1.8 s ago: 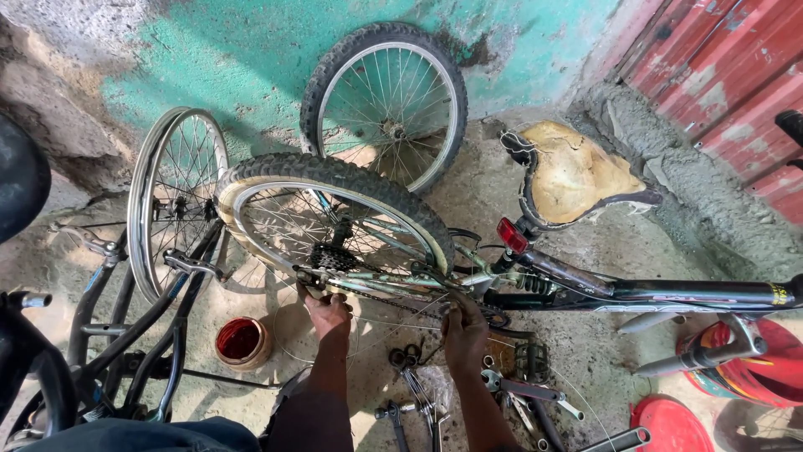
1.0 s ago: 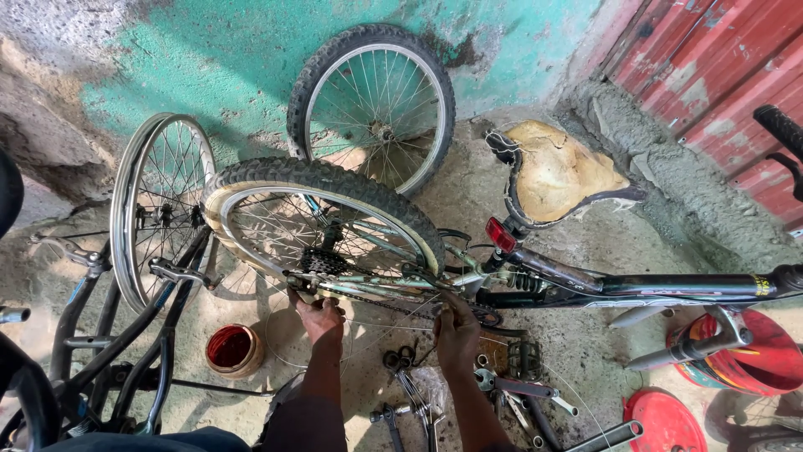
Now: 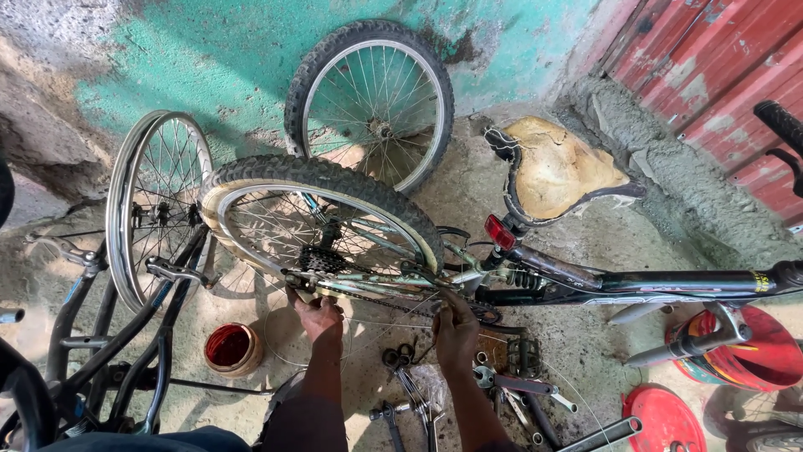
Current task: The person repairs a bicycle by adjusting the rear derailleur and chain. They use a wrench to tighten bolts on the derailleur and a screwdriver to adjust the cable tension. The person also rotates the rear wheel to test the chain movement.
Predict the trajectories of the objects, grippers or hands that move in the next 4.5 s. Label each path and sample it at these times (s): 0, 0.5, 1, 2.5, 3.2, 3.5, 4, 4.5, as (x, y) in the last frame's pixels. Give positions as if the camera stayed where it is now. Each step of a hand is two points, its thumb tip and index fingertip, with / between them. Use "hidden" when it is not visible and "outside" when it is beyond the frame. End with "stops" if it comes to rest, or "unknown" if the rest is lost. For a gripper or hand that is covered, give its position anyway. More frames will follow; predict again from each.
thin silver gear wire: (389, 324) (445, 331) (461, 290) (441, 292) (458, 288) (459, 288) (467, 280) (460, 305)
left hand: (326, 299)/(310, 296) (415, 308)/(414, 299) (432, 296)/(429, 313) (426, 299)/(428, 285) (424, 300)/(428, 285) (422, 299)/(427, 293) (424, 283)/(422, 300) (421, 303)/(425, 322)
right hand: (442, 307)/(440, 289) (509, 287)/(499, 277) (515, 287)/(520, 269) (440, 305)/(435, 286) (517, 279)/(513, 270) (518, 278)/(519, 269) (530, 293)/(528, 279) (507, 281)/(533, 267)

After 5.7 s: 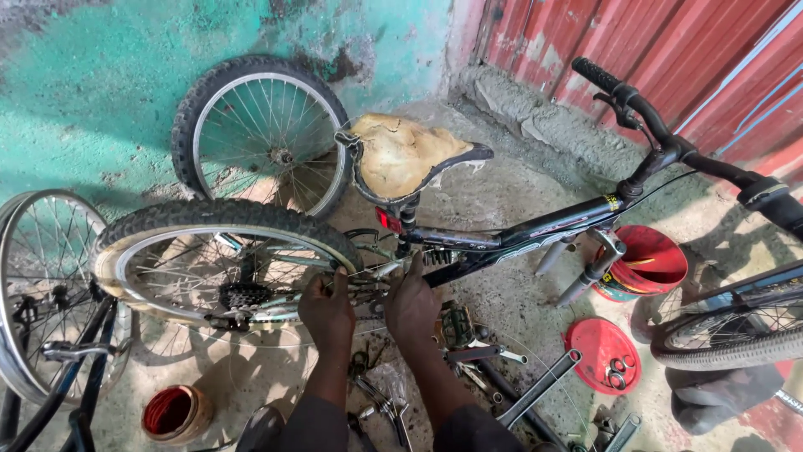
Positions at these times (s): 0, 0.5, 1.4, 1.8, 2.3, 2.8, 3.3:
thin silver gear wire: (374, 267) (377, 246) (375, 252) (375, 265) (360, 290) (308, 300) (380, 307)
left hand: (331, 273)/(336, 293) (330, 237)/(337, 254) (327, 246)/(331, 266) (330, 267)/(330, 288) (335, 287)/(341, 314) (246, 298)/(265, 327) (356, 313)/(348, 326)
right hand: (400, 275)/(424, 254) (405, 277)/(432, 251) (396, 277)/(430, 255) (416, 271)/(420, 255) (371, 292)/(369, 276) (341, 311)/(350, 309) (382, 297)/(364, 308)

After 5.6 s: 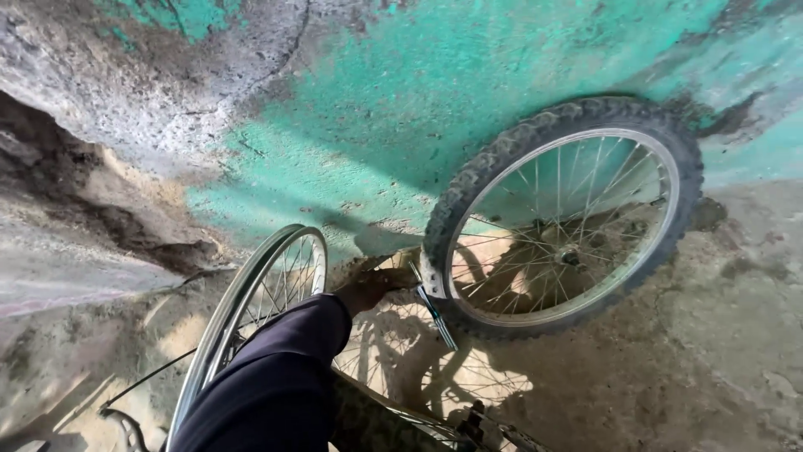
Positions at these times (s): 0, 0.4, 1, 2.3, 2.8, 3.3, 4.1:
long thin black cable: (148, 375) (148, 382) (182, 305) outside outside (437, 301) outside
left hand: (400, 283)/(407, 278) (387, 290)/(398, 277) (380, 208)/(378, 219) unknown

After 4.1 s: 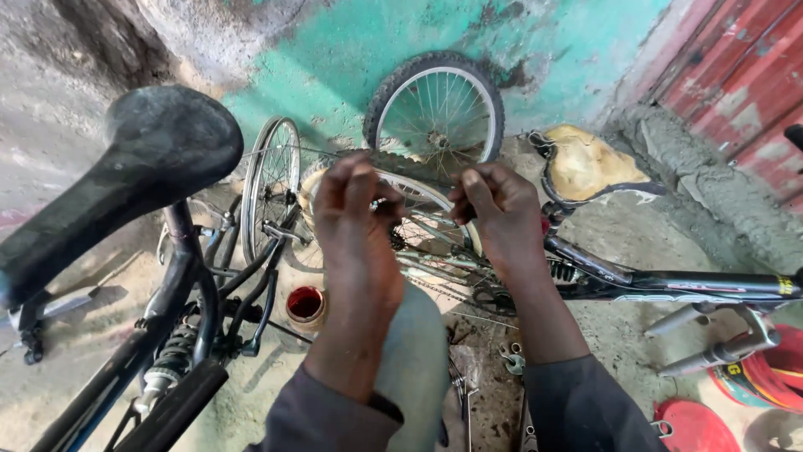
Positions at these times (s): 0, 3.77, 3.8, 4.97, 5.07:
long thin black cable: (364, 157) (380, 186) stops
right hand: (474, 178)/(456, 178) (409, 221)/(437, 208) (408, 223)/(436, 210) (502, 343)/(502, 345) (504, 358)/(501, 361)

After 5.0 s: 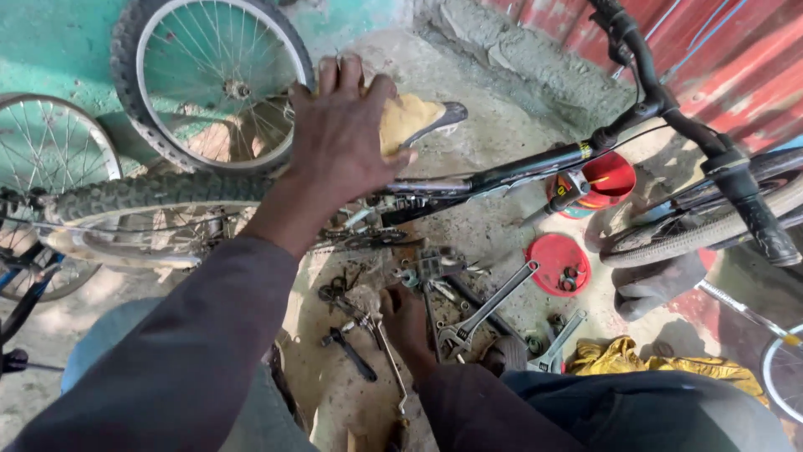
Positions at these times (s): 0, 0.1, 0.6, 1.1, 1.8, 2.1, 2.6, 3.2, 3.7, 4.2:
black bicycle with worn yellow saddle: (401, 201) (403, 205) (414, 204) (405, 203) (426, 199) (430, 192) (401, 198) (398, 202) (404, 203) (399, 208)
coiled black cable housing: (508, 229) (508, 229) (508, 229) (508, 229) (508, 229) (534, 260) (496, 281) (512, 276) (519, 240) (521, 247)
left hand: (410, 155)/(380, 87) (409, 145)/(380, 91) (400, 131)/(376, 89) (403, 117)/(385, 81) (415, 116)/(370, 77) (414, 103)/(374, 69) (406, 93)/(368, 67) (401, 112)/(373, 90) (405, 119)/(374, 95) (406, 115)/(374, 89)
right hand: (382, 297)/(383, 297) (391, 305)/(392, 307) (392, 302)/(388, 306) (398, 316)/(394, 327) (467, 285)/(471, 289) (485, 295)/(492, 297) (505, 278)/(508, 282) (537, 275)/(527, 286) (542, 230)/(529, 239) (547, 220)/(535, 224)

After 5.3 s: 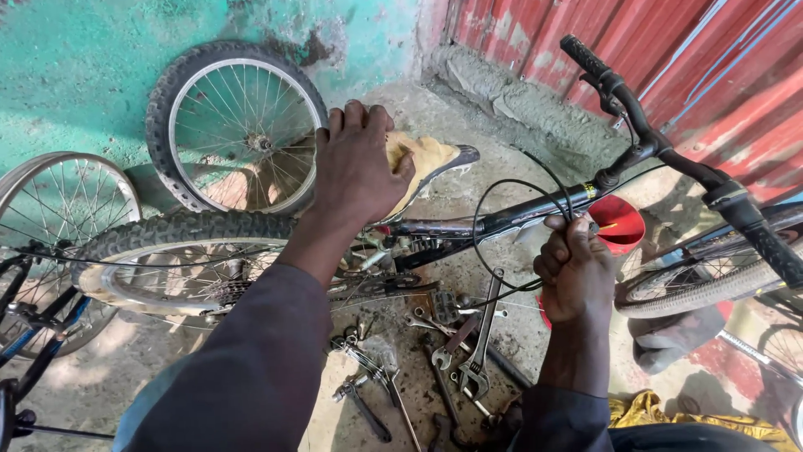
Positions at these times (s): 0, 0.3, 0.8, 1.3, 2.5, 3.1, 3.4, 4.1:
coiled black cable housing: (521, 232) (534, 226) (633, 223) (611, 216) (458, 247) (446, 239) (434, 238) (437, 226)
left hand: (407, 161)/(386, 134) (403, 159)/(388, 132) (404, 176)/(403, 193) (406, 219)/(401, 207) (425, 241)/(422, 181) (411, 208)/(427, 187) (412, 196)/(403, 210) (423, 193)/(415, 201)
right hand: (588, 217)/(553, 219) (625, 223)/(594, 223) (659, 246)/(661, 243) (632, 251)/(631, 238) (526, 231)/(492, 248) (500, 240)/(479, 284) (495, 226)/(488, 213) (494, 225)/(477, 230)

